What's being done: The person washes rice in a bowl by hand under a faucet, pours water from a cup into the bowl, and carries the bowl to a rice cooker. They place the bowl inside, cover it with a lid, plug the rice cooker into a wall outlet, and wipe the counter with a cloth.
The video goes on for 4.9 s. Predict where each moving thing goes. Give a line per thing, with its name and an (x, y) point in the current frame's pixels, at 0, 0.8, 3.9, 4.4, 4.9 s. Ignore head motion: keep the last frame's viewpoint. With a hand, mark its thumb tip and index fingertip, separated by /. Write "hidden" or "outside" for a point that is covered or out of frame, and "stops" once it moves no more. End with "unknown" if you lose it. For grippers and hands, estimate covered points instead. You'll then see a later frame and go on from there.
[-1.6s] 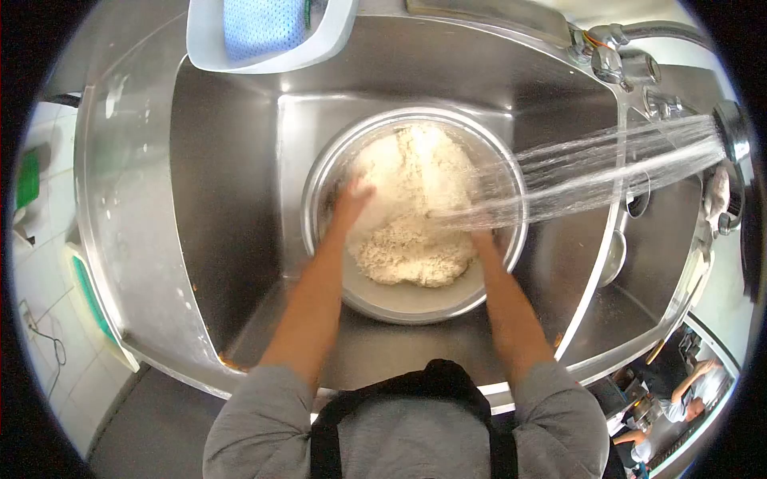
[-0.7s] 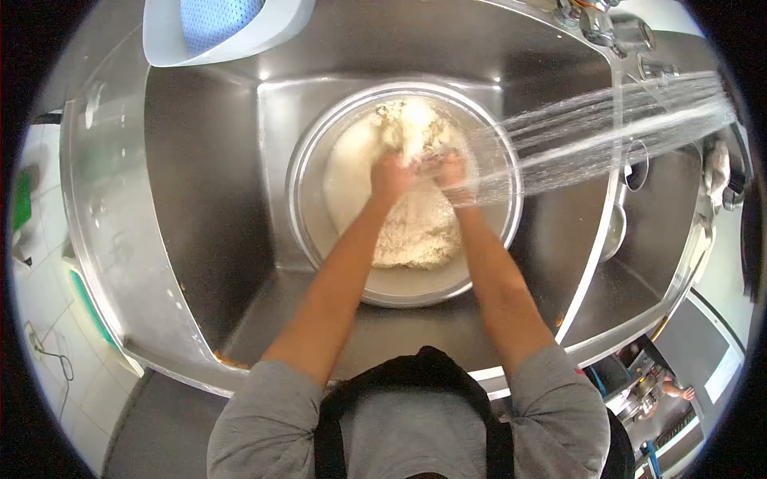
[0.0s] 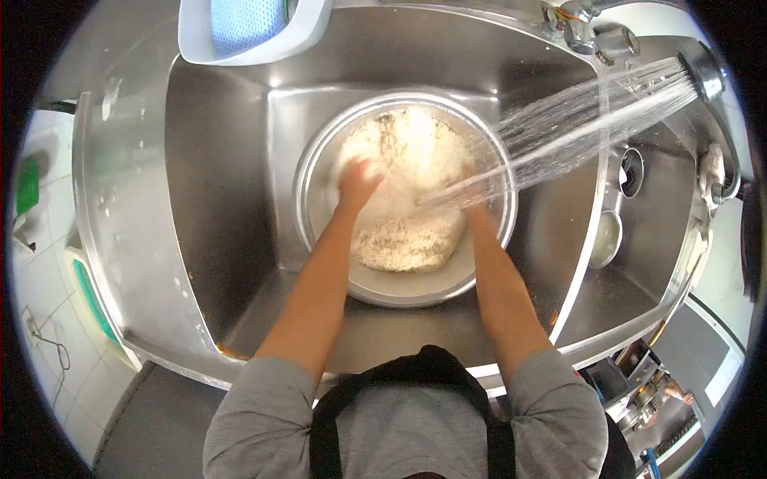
left hand: (386, 177)/(370, 161) (402, 216)/(378, 198) (389, 186)/(393, 174) (412, 132)/(418, 128) (387, 193)/(377, 182)
right hand: (450, 182)/(461, 171) (429, 202)/(424, 202) (435, 156)/(435, 139) (437, 167)/(424, 174) (429, 192)/(421, 194)

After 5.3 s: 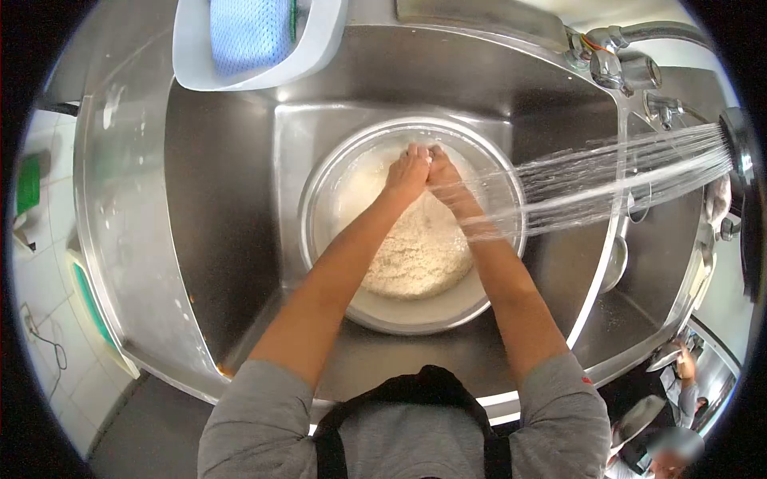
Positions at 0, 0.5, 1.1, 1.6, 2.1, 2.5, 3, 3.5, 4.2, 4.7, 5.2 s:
left hand: (425, 173)/(418, 164) (388, 230)/(378, 224) (398, 183)/(389, 159) (420, 238)/(420, 220) (372, 202)/(357, 192) (385, 251)/(385, 262) (397, 237)/(400, 212) (399, 210)/(405, 196) (367, 204)/(359, 193) (435, 179)/(435, 182) (372, 205)/(353, 191)
right hand: (457, 169)/(442, 165) (447, 225)/(445, 225) (447, 184)/(449, 172) (434, 214)/(423, 213) (446, 221)/(448, 212) (429, 259)/(426, 257) (422, 225)/(428, 199) (426, 217)/(426, 195) (451, 212)/(456, 197) (431, 188)/(429, 184) (442, 219)/(444, 208)

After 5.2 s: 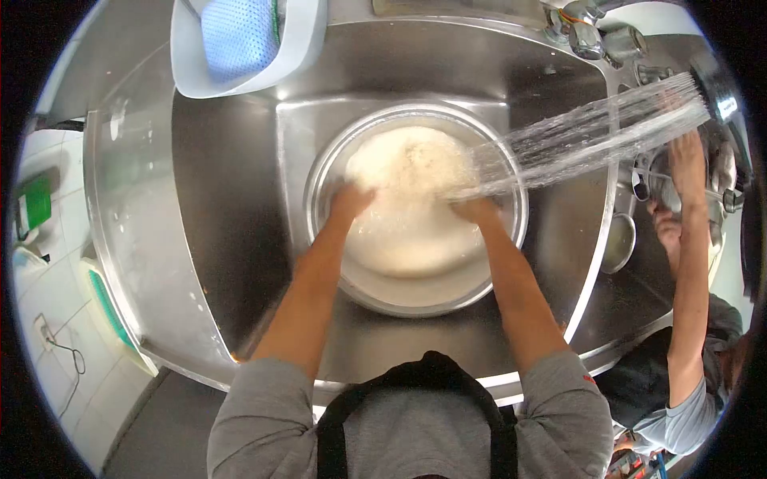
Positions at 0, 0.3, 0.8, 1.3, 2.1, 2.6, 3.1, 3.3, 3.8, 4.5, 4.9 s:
large metal bowl of rice: (416, 210) (416, 210) (416, 210) (416, 210) (416, 210) (416, 210) (412, 202) (413, 204) (396, 226) (394, 232) (397, 225)
chrome faucet handle: (585, 41) (585, 41) (585, 41) (585, 41) (599, 48) (608, 53) (578, 38) stops
left hand: (375, 193)/(357, 181) (381, 239)/(376, 237) (408, 187)/(408, 171) (397, 204)/(387, 193) (474, 134)/(490, 142) (481, 174)/(480, 152) (333, 255)/(307, 237) (337, 265)/(320, 254) (322, 308)/(330, 308) (329, 317)/(338, 317) (336, 322)/(340, 316)
right hand: (445, 203)/(448, 192) (440, 232)/(442, 231) (433, 188)/(434, 177) (447, 183)/(441, 177) (490, 159)/(473, 150) (591, 36)/(600, 56) (569, 95)/(550, 84) (513, 195)/(534, 174) (505, 193)/(506, 175) (464, 164)/(460, 139) (500, 192)/(500, 175)

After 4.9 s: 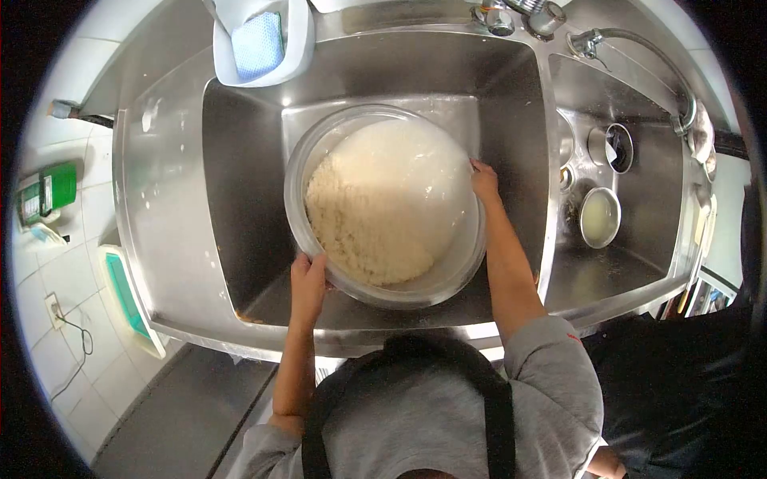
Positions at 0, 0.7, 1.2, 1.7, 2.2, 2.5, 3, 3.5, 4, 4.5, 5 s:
large metal bowl of rice: (385, 206) (387, 201) (389, 199) (391, 196) (392, 193) (392, 192) stops
left hand: (322, 253)/(327, 253) (329, 244)/(334, 243) (333, 237)/(335, 237) (339, 224)/(341, 226) (342, 216)/(343, 221) (343, 211)/(345, 222) (346, 203)/(349, 213) (346, 203)/(347, 215) (348, 201)/(349, 212) (349, 199)/(348, 213) (300, 223)/(297, 214)

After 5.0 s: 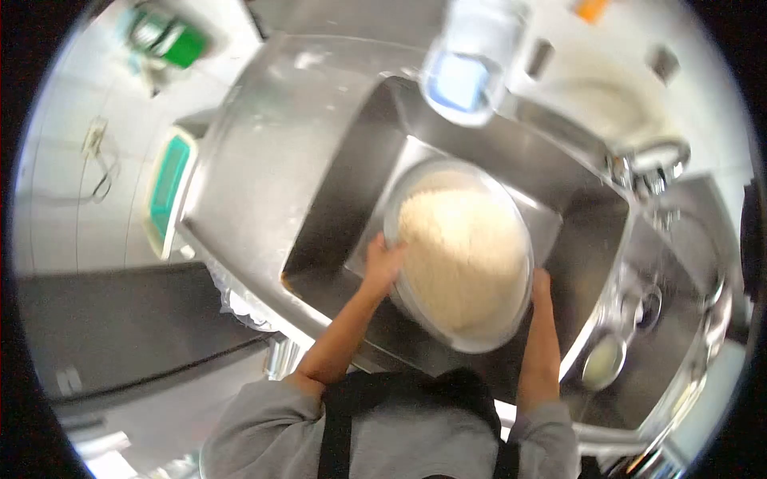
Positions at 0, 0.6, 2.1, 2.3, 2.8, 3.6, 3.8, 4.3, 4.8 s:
large metal bowl of rice: (459, 254) (334, 291) (247, 174) (249, 170) (251, 181) stops
small metal cup: hidden hidden hidden hidden hidden (594, 197) (593, 190) (572, 206) (581, 205)
chrome faucet handle: (622, 172) (622, 172) (635, 190) (637, 188) (637, 188) hidden hidden hidden hidden
left hand: (405, 243)/(404, 234) (204, 315)/(202, 287) (160, 201)/(157, 207) (162, 199)/(160, 206) stops
right hand: (533, 268)/(528, 270) (516, 242)/(506, 237) (629, 184)/(636, 188) unknown

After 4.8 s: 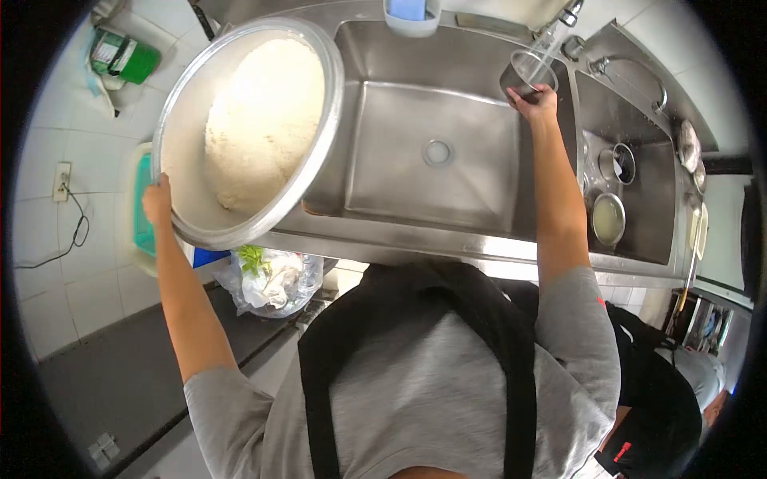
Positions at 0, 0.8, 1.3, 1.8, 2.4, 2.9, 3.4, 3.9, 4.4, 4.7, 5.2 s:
small metal cup: (527, 77) (527, 73) (546, 52) (539, 50) (540, 47) (544, 52) (547, 46) (543, 48) (465, 33) (331, 12) (476, 29)
left hand: (165, 173)/(159, 190) (163, 174)/(159, 189) (162, 177)/(159, 191) (162, 173)/(159, 188) (161, 174)/(158, 190) (162, 173)/(157, 191) (162, 174)/(158, 190) (230, 136)/(220, 116) (313, 134)/(319, 110) (289, 103)/(281, 94) (312, 102)/(309, 83)
right hand: (534, 85)/(522, 87) (533, 82)/(520, 81) (546, 65)/(531, 63) (550, 58)/(533, 53) (554, 53)/(539, 48) (560, 56)/(544, 49) (567, 51)/(551, 42) (563, 55)/(548, 47) (482, 34)/(469, 31) (323, 23)/outside (488, 32)/(497, 29)

